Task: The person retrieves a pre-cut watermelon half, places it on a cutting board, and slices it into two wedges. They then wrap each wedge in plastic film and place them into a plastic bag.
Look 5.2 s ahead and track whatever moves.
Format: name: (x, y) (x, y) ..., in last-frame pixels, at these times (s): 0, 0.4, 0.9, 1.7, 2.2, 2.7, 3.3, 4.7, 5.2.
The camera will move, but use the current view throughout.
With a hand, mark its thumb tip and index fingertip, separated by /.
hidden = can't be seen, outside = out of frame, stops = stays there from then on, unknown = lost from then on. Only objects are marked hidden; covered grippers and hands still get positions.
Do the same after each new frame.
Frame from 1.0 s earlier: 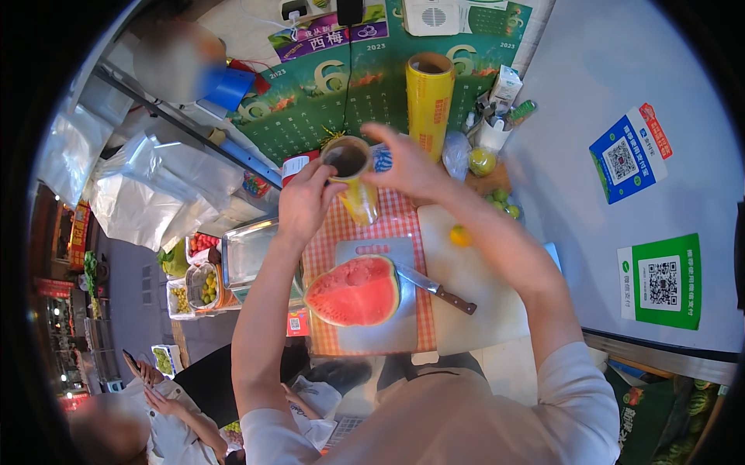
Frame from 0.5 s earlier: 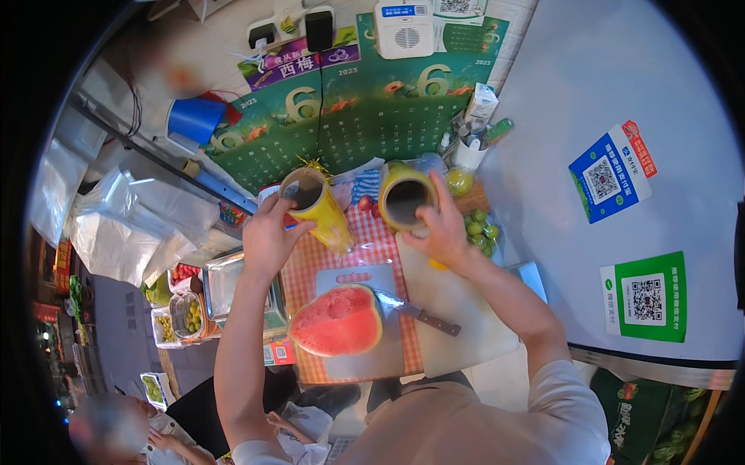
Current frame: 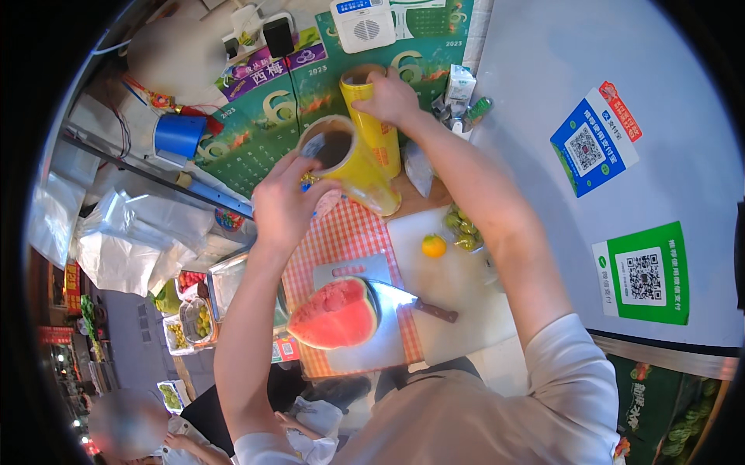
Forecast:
yellow plastic film roll: (353, 166) (381, 155) (389, 153) stops
yellow plastic film roll: (374, 121) (365, 134) stops
light blue glove box: (509, 261) (509, 261) (514, 267) (497, 276) (511, 270) stops
clear disposable plastic glove: hidden hidden hidden (464, 312) (419, 327) (403, 381) (369, 436) (357, 437) (355, 447)
left hand: (333, 183)/(315, 167) (371, 155)/(361, 135) (478, 299)/(476, 295) (444, 317)/(445, 316) (369, 340)/(378, 336) (348, 410)/(351, 404) (367, 456)/(363, 451) (363, 444)/(355, 424) (334, 450)/(338, 424)
right hand: (359, 104)/(373, 80) (508, 230)/(524, 208) (518, 277)/(534, 248) (507, 285)/(521, 256) (463, 310)/(456, 298) (420, 354)/(416, 357) (384, 421)/(384, 420) (375, 459)/(370, 461) (390, 464)/(387, 463)

